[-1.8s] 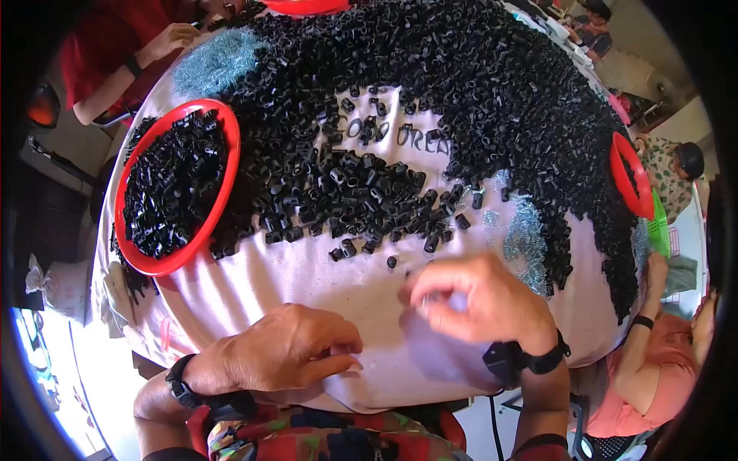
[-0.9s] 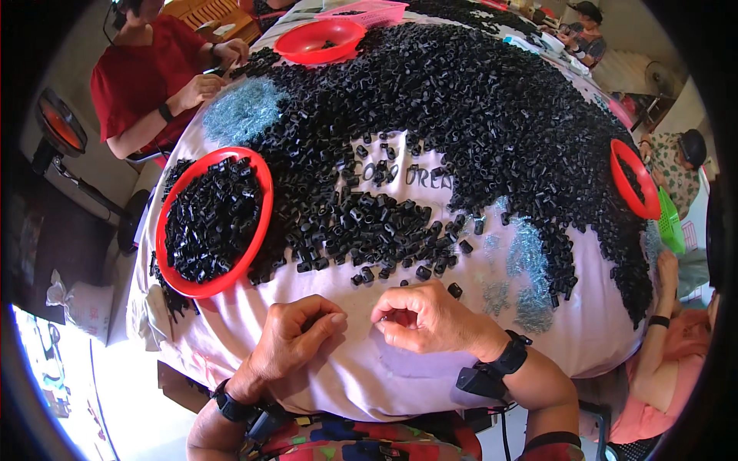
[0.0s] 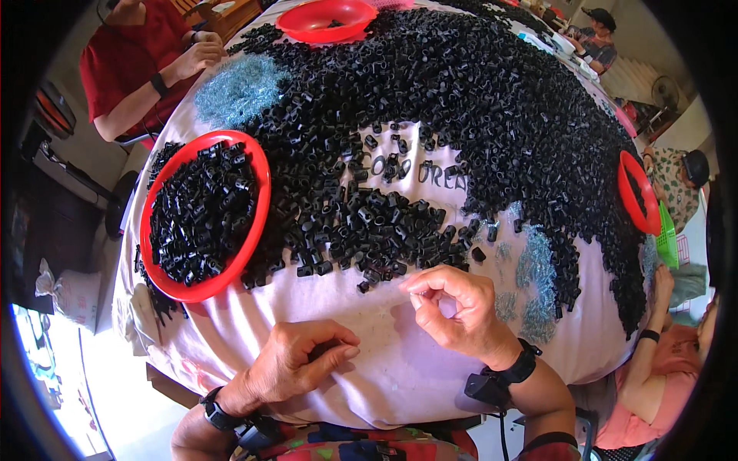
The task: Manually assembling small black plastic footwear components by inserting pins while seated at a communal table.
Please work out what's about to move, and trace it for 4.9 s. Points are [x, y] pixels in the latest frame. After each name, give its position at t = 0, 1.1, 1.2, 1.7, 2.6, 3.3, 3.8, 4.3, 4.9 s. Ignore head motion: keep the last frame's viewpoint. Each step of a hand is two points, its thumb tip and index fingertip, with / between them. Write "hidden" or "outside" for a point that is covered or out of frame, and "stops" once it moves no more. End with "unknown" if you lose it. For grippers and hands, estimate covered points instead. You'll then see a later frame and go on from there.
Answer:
black plastic barrel housing: hidden [380, 283] [380, 283] [377, 283] [409, 294] [403, 289] [407, 293] [369, 250] [410, 286]
small metal spring: [415, 295] [420, 288] [420, 288] [421, 274] [416, 294] hidden hidden hidden hidden
left hand: [351, 352]/[353, 346] [372, 295]/[379, 270] [372, 296]/[379, 271] [374, 296]/[377, 271] [394, 288]/[404, 280] [392, 282]/[408, 279] [394, 287]/[410, 285] [347, 245]/[366, 237] [400, 281]/[413, 273]
right hand: [413, 300]/[411, 290] [424, 291]/[420, 278] [424, 291]/[419, 278] [430, 282]/[422, 262] [426, 299]/[416, 282] [427, 299]/[410, 280] [421, 300]/[414, 286] [399, 316]/[376, 302] [426, 285]/[427, 270]

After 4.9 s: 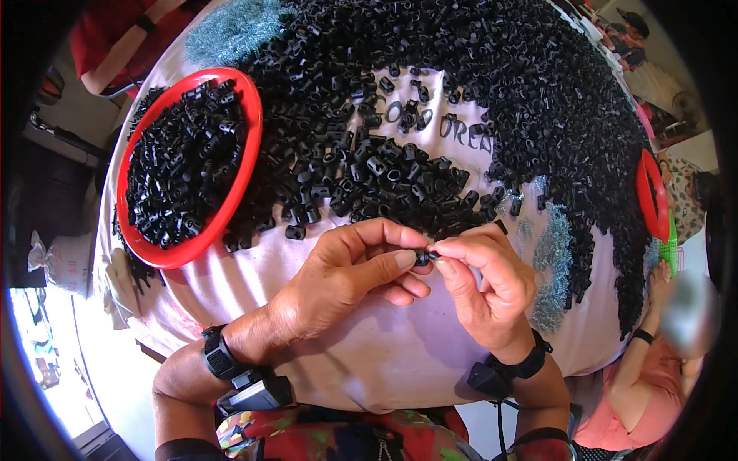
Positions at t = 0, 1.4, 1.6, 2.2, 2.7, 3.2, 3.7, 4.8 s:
left hand: [410, 252]/[425, 243] [408, 260]/[421, 246] [409, 268]/[419, 255] [411, 263]/[415, 252] [417, 261]/[423, 257] [413, 267]/[430, 271] [413, 267]/[433, 277] [380, 267]/[395, 202]
right hand: [439, 259]/[443, 242] [438, 262]/[435, 242] [436, 264]/[436, 252] [432, 264]/[432, 244] [414, 284]/[426, 243] [423, 277]/[430, 232] [424, 279]/[424, 243] [494, 218]/[489, 224]

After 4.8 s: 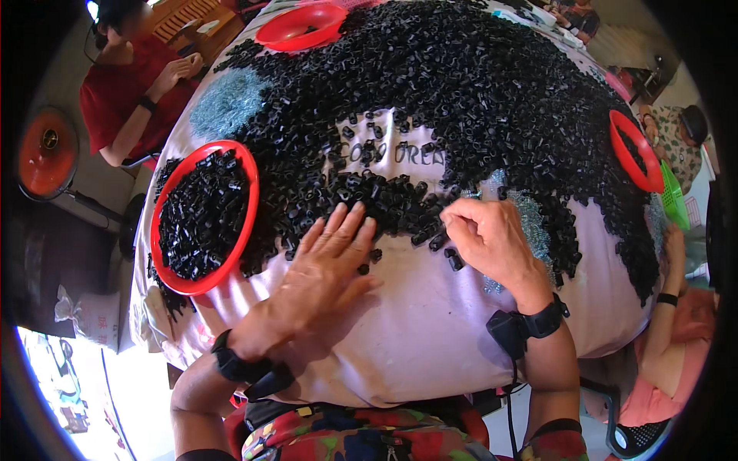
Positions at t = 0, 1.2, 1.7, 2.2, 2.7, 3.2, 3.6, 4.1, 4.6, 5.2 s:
black plastic barrel housing: hidden hidden hidden hidden hidden hidden [378, 244] [381, 250] [385, 255] [400, 265]
small metal spring: hidden [470, 193] [415, 253] [428, 237] [418, 250] [416, 245] [416, 244] [415, 245] [410, 250] [404, 266]
left hand: [367, 277]/[369, 221] [465, 247]/[477, 238] [410, 252]/[419, 263] [354, 220]/[368, 209] [373, 256]/[379, 234] [394, 253]/[402, 229] [375, 259]/[383, 231] [375, 259]/[379, 239] [382, 259]/[396, 249] [382, 253]/[396, 257]
right hand: [456, 217]/[456, 224] [485, 188]/[480, 187] [425, 255]/[413, 242] [435, 235]/[434, 234] [426, 250]/[426, 247] [425, 245]/[427, 242] [426, 245]/[427, 241] [423, 248]/[423, 240] [422, 257]/[417, 244] [416, 268]/[409, 256]

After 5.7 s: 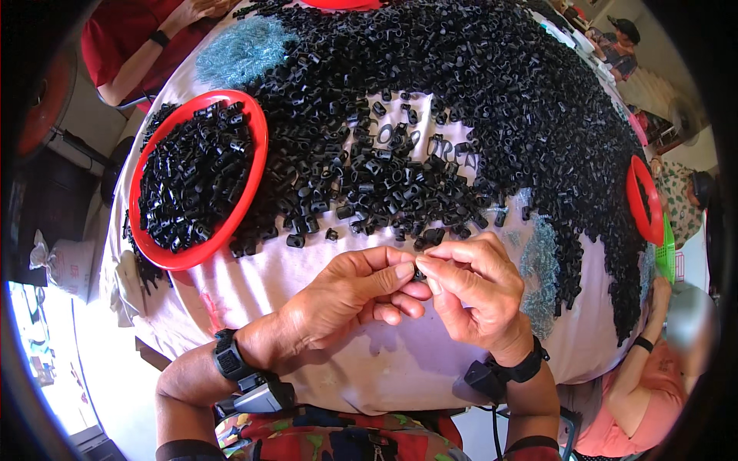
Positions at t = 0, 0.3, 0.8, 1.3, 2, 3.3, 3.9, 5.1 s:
black plastic barrel housing: [419, 273] [418, 271] [388, 230] [418, 274] [418, 270] [361, 312] [369, 265] [413, 259]
small black plastic plunger pin: hidden hidden hidden hidden [463, 224] hidden [395, 236] [423, 255]
left hand: [403, 264]/[420, 265] [405, 265]/[419, 264] [379, 231]/[390, 228] [404, 269]/[420, 264] [405, 266]/[419, 262] [344, 289]/[361, 291] [357, 265]/[373, 264] [405, 263]/[415, 254]
right hand: [437, 274]/[424, 256] [432, 274]/[429, 260] [481, 244]/[479, 238] [502, 235]/[499, 235] [470, 229]/[467, 215] [406, 253]/[402, 242] [403, 243]/[402, 234] [431, 259]/[429, 243]

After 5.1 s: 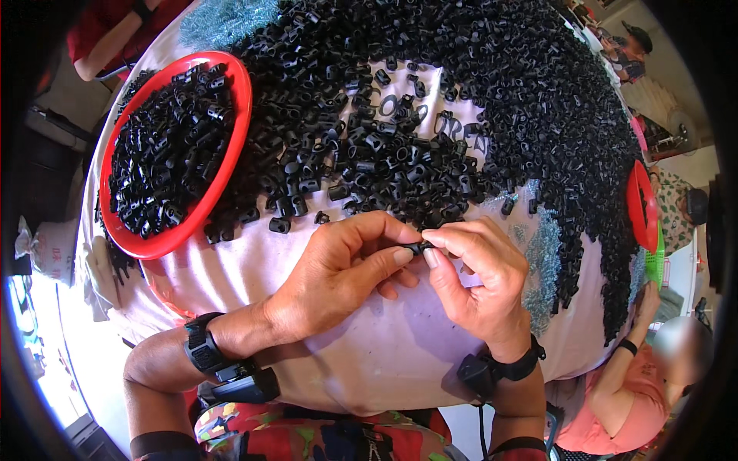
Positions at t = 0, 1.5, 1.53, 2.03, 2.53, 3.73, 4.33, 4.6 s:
left hand: [404, 254]/[415, 244] [393, 261]/[404, 246] [396, 260]/[406, 246] [403, 246]/[417, 238] [399, 234]/[413, 227] [397, 262]/[406, 252] [390, 253]/[396, 243] [406, 249]/[409, 240]
right hand: [433, 251]/[434, 233] [424, 261]/[428, 253] [427, 259]/[431, 251] [434, 250]/[439, 236] [434, 257]/[438, 245] [428, 258]/[432, 248] [415, 262]/[420, 242] [415, 266]/[425, 233]

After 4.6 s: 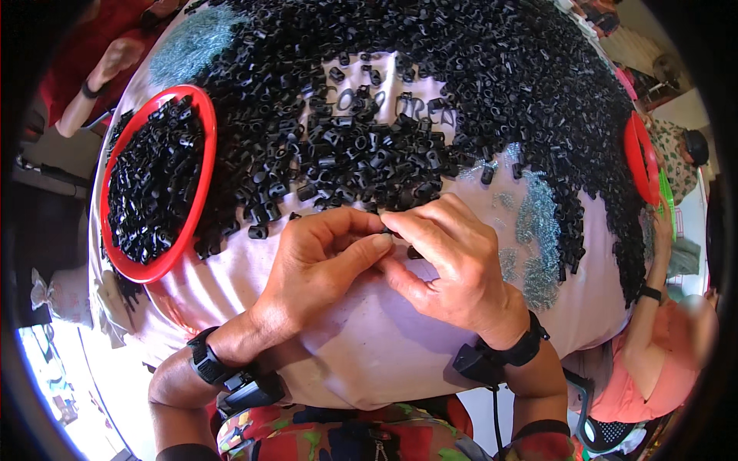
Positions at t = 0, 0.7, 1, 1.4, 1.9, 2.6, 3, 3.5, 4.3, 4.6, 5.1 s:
black plastic barrel housing: [387, 235] [388, 240] [392, 248] [392, 251] hidden hidden hidden hidden hidden hidden hidden
black plastic barrel housing: hidden hidden hidden hidden hidden [385, 262] [385, 262] [385, 262] [384, 247] [394, 248] [402, 254]
small metal spring: hidden hidden hidden hidden hidden hidden hidden hidden [413, 234] [410, 247] [409, 251]
left hand: [381, 238]/[386, 228] [377, 233]/[401, 238] [379, 246]/[403, 255] [386, 248]/[409, 258] [371, 236]/[386, 242] [352, 244]/[362, 188] [376, 248]/[382, 230] [391, 219]/[384, 211] [379, 265]/[383, 240] [386, 257]/[392, 239] [395, 262]/[402, 248]
right hand: [395, 254]/[393, 218] [386, 254]/[383, 206] [391, 261]/[387, 213] [392, 259]/[385, 218] [402, 254]/[396, 223] [447, 191]/[438, 176] [468, 190]/[461, 181] [428, 231]/[427, 213] [427, 241]/[430, 234] [422, 252]/[422, 242] [422, 251]/[410, 238]

